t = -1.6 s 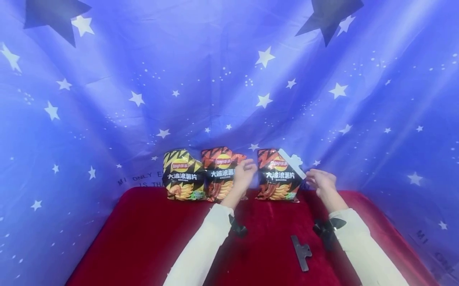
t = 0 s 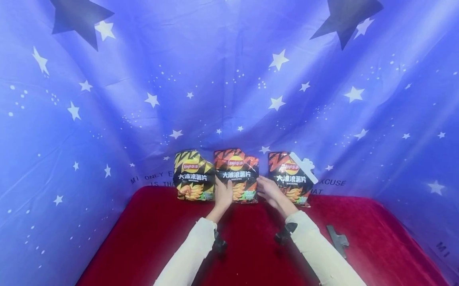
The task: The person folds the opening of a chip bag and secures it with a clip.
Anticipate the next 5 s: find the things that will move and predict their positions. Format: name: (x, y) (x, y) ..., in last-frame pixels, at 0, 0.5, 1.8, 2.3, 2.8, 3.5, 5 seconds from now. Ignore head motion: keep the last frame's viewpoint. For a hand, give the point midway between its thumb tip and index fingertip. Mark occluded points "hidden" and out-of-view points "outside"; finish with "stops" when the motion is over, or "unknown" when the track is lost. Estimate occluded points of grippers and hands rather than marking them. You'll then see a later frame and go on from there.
red and black chip bag: (237, 176) (243, 173) (249, 199) (249, 205) stops
left hand: (227, 178) (234, 174) (240, 203) (240, 211) (241, 212) (238, 176) (253, 177)
right hand: (264, 179) (272, 174) (278, 200) (278, 208) (278, 210) (278, 194) (279, 193)

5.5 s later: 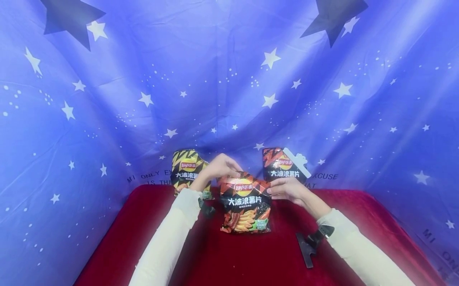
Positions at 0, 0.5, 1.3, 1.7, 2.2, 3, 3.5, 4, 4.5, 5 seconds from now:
left hand: (246, 175) (246, 177) (248, 177) (249, 182) stops

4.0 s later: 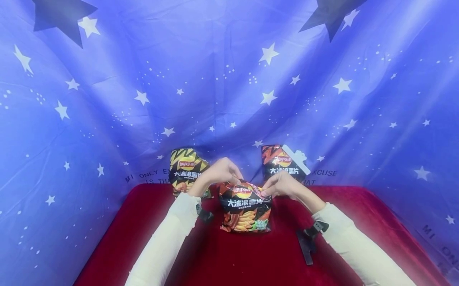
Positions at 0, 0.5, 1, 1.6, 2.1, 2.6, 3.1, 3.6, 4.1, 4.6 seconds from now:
right hand: (269, 194) (269, 194) (269, 194) (269, 195) (277, 195) (310, 226) (316, 242) (317, 243) (313, 242) (310, 240)

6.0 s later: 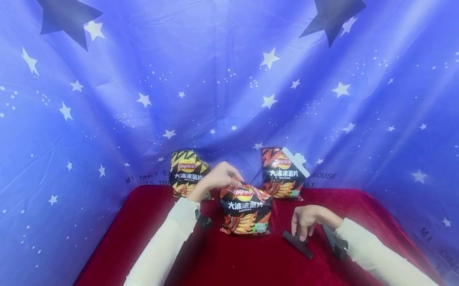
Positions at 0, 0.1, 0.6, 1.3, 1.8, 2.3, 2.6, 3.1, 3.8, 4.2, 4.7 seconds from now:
black bag clip: (298, 244) (299, 243) (297, 224) (288, 194) (282, 188) (276, 185) (271, 185) (264, 184) (260, 185) stops
right hand: (305, 240) (304, 239) (303, 218) (295, 186) (291, 183) (285, 180) (279, 179) (273, 177) (270, 178) (267, 178) (266, 180)

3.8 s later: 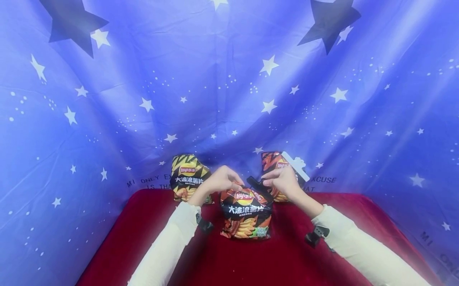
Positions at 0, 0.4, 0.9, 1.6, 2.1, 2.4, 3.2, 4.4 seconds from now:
right hand: (270, 181) (267, 182) (266, 183) (265, 184) (264, 184) (264, 185) (264, 186) (261, 189)

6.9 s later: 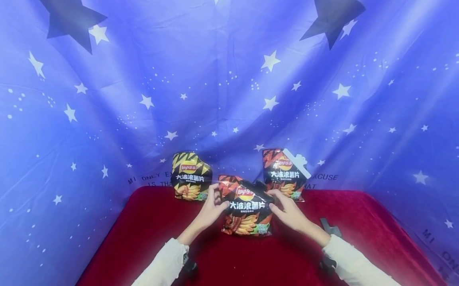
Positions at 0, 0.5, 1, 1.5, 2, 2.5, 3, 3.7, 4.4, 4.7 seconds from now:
red and black chip bag: (246, 207) (247, 206) (247, 205) (247, 195) (247, 183) (250, 179) (253, 179) stops
black bag clip: (257, 190) (258, 189) (259, 188) (260, 178) (261, 166) (262, 164) (265, 165) stops
left hand: (231, 195) (231, 196) (230, 195) (229, 182) (232, 170) (235, 169) (237, 169) (240, 169) stops
right hand: (274, 200) (277, 204) (278, 204) (278, 194) (279, 182) (280, 179) (282, 178) stops

